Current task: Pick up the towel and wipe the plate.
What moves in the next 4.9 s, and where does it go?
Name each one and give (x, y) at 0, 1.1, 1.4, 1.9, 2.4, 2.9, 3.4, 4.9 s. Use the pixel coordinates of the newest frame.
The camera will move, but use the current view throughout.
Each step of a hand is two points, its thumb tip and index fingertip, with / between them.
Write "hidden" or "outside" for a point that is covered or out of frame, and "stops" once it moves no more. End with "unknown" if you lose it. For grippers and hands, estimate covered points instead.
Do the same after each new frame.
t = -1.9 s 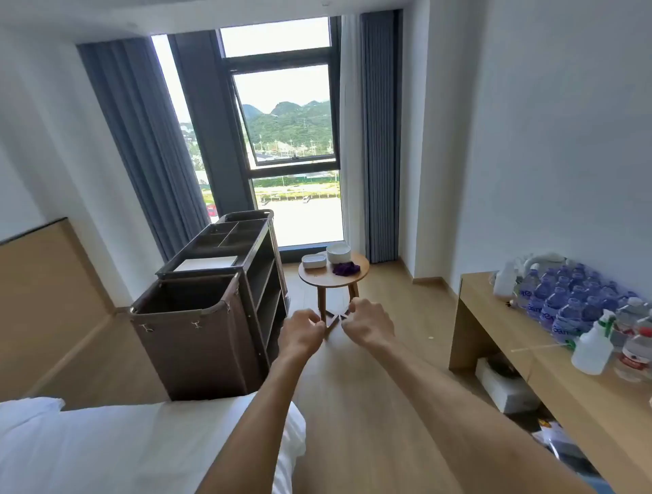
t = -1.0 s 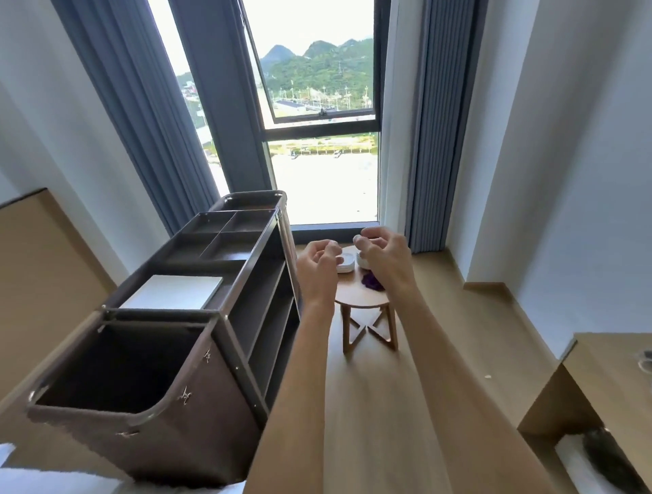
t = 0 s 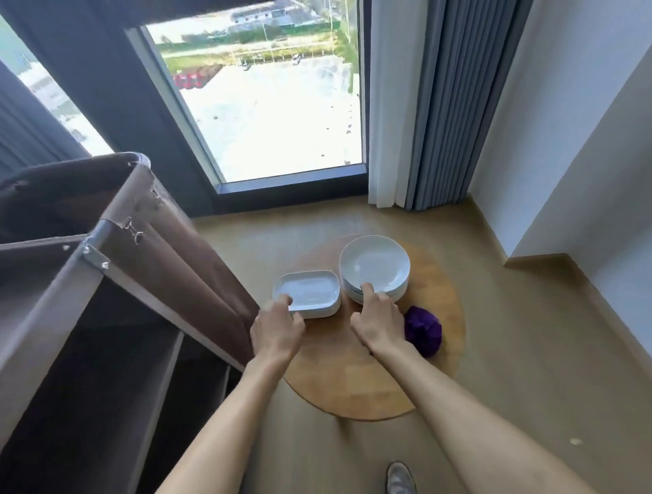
purple towel: (423, 330) (400, 325) (402, 326) (403, 327) (404, 324) (407, 329) (357, 318) (360, 322)
round white plate: (375, 263) (374, 263) (371, 259) (365, 266) (369, 269) (347, 288) (357, 309) (352, 302)
left hand: (290, 312)/(288, 297) (341, 264)/(334, 262) (340, 256)/(339, 258) (343, 267)/(348, 267) (340, 271)/(349, 267) (316, 288)/(325, 283) (322, 308)/(329, 297) (318, 306)/(319, 292)
right hand: (363, 313)/(363, 294) (383, 333)/(394, 324) (370, 344)/(393, 324) (375, 329)/(395, 315) (375, 328)/(391, 323) (423, 288)/(413, 297) (340, 304)/(355, 292) (324, 307)/(316, 303)

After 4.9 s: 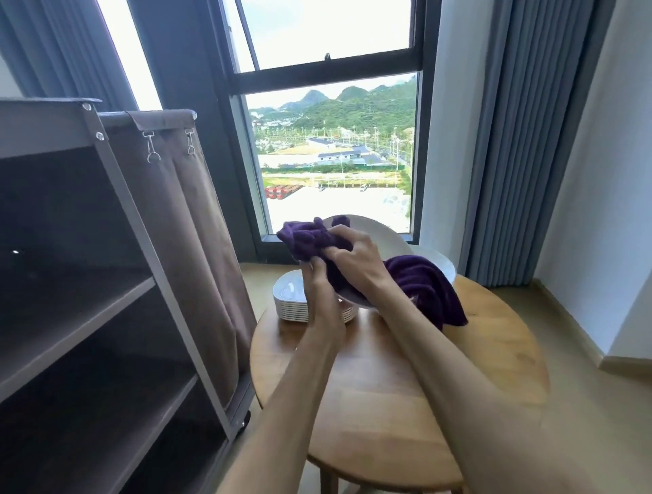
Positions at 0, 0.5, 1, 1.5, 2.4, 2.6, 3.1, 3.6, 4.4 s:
purple towel: (372, 270) (357, 317) (369, 289) (400, 337) (392, 306) (377, 262) (355, 311) (357, 299) (393, 291)
round white plate: (367, 255) (350, 256) (398, 309) (362, 286) (361, 289) (387, 303) (328, 265) (345, 246) (364, 265)
left hand: (320, 256)/(326, 245) (304, 246)/(335, 254) (347, 277)/(360, 278) (324, 278)/(333, 279) (328, 260)/(316, 253) (355, 254)/(345, 247) (297, 262)/(289, 251) (316, 272)/(300, 239) (336, 304)/(338, 285)
right hand: (326, 251)/(316, 243) (353, 303)/(360, 305) (364, 276)/(360, 266) (390, 323)/(395, 315) (395, 291)/(395, 295) (382, 250)/(381, 254) (353, 307)/(348, 288) (361, 279)/(361, 288) (397, 260)/(404, 257)

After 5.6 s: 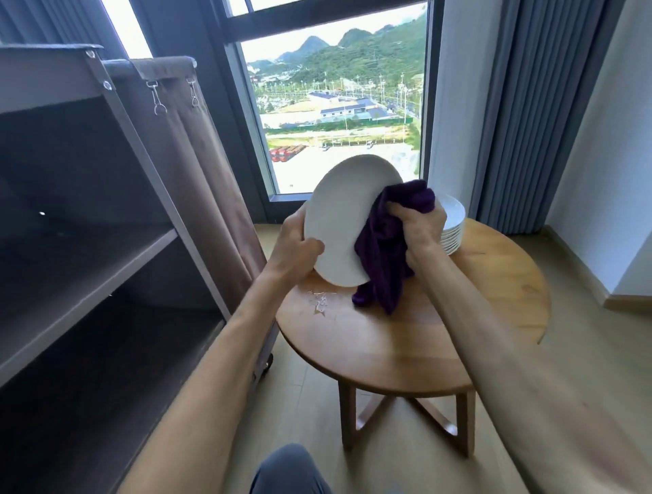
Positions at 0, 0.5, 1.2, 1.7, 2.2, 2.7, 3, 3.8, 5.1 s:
purple towel: (387, 239) (376, 221) (338, 172) (338, 216) (332, 257) (357, 219) (360, 236) (365, 237) (370, 222)
round white plate: (354, 220) (338, 208) (353, 195) (338, 207) (321, 188) (312, 205) (297, 205) (333, 193) (325, 221)
left hand: (321, 246)/(333, 216) (335, 246)/(335, 222) (307, 168)/(326, 168) (301, 196)/(316, 187) (300, 178)/(315, 195) (301, 234)/(298, 201) (290, 242)/(286, 206) (311, 219)/(292, 191) (299, 226)/(294, 194)
right hand: (383, 207)/(401, 197) (371, 178)/(392, 167) (308, 180)/(315, 153) (302, 180)/(302, 161) (303, 192)/(311, 203) (345, 161)/(356, 155) (350, 208)/(346, 197) (366, 203)/(372, 204) (357, 189)/(371, 174)

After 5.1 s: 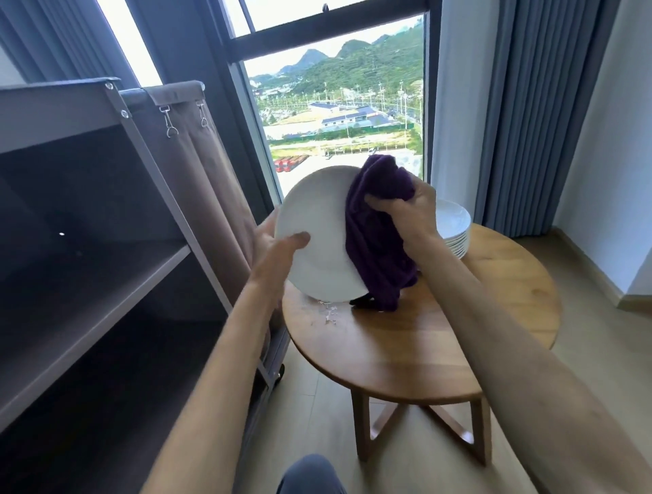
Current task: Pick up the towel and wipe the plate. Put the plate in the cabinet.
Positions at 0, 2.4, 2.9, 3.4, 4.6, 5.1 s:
purple towel: (377, 232) hidden (412, 228) (421, 253) (403, 318) (409, 335)
round white plate: (334, 233) hidden (356, 254) (358, 232) (372, 217) (350, 246)
left hand: (310, 239)/(303, 209) (329, 240)/(335, 245) (354, 211)/(349, 240) (329, 225)/(340, 210) (394, 243)/(379, 251) (372, 270)/(360, 277)

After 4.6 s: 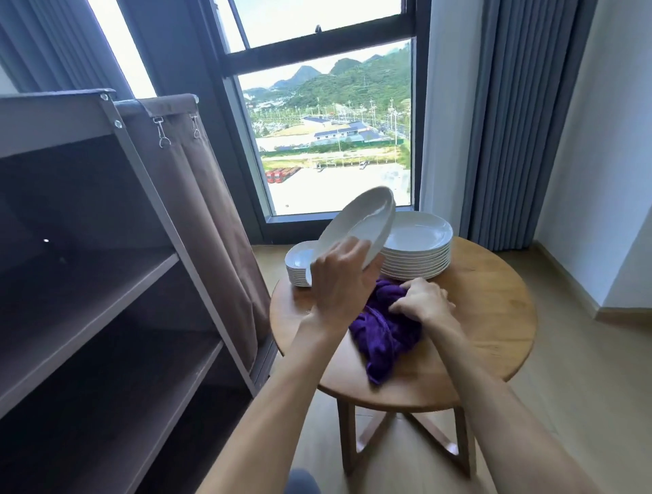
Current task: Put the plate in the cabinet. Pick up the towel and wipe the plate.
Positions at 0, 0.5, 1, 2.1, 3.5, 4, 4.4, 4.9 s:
purple towel: (385, 326) (387, 340) (387, 340) (387, 340) (387, 340) (387, 326) stops
round white plate: (357, 228) (335, 256) (225, 294) outside hidden hidden hidden hidden
oblong white plate: (303, 255) (303, 255) (303, 255) (303, 255) (303, 255) (303, 255) (327, 233) (307, 238)
left hand: (377, 253)/(363, 261) (357, 279)/(345, 286) (163, 316)/(141, 305) outside (295, 220)/(269, 190) (309, 262)/(298, 261) (292, 260)/(292, 266) (274, 263)/(279, 266)
right hand: (391, 306)/(394, 290) (379, 257)/(369, 237) (280, 287)/(275, 252) outside (323, 209)/(321, 204) (367, 281)/(372, 278) (361, 288)/(368, 281) (375, 283)/(388, 276)

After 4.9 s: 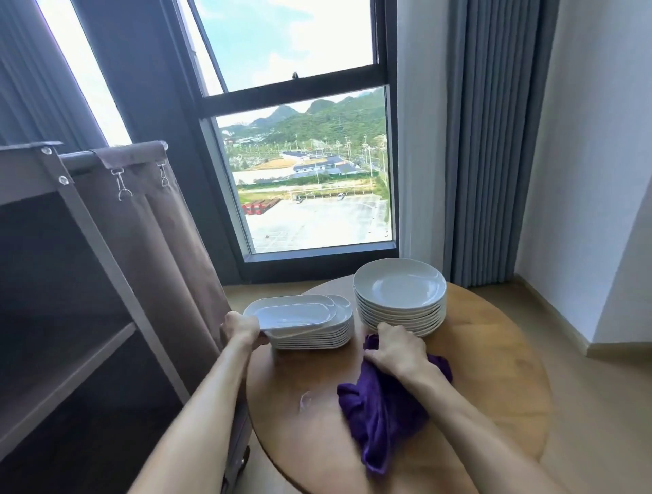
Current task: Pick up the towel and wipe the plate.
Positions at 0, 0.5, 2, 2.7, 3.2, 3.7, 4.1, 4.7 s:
purple towel: (387, 402) (385, 382) (319, 361) (344, 359) (321, 367) (330, 353) (324, 362) (317, 371)
oblong white plate: (289, 314) (301, 312) (311, 314) (306, 346) (278, 334) (315, 323) (304, 335) (261, 326)
left hand: (252, 325)/(258, 328) (255, 320)/(258, 324) (320, 363)/(319, 339) (305, 368)/(293, 343) (286, 341)/(285, 330) (289, 334)/(284, 320) (262, 340)/(264, 322) (277, 337)/(269, 326)
right hand: (367, 348)/(381, 337) (391, 300)/(399, 319) (316, 351)/(325, 346) (343, 329)/(350, 333) (315, 343)/(323, 337) (333, 315)/(339, 323) (321, 331)/(329, 333) (315, 339)/(324, 335)

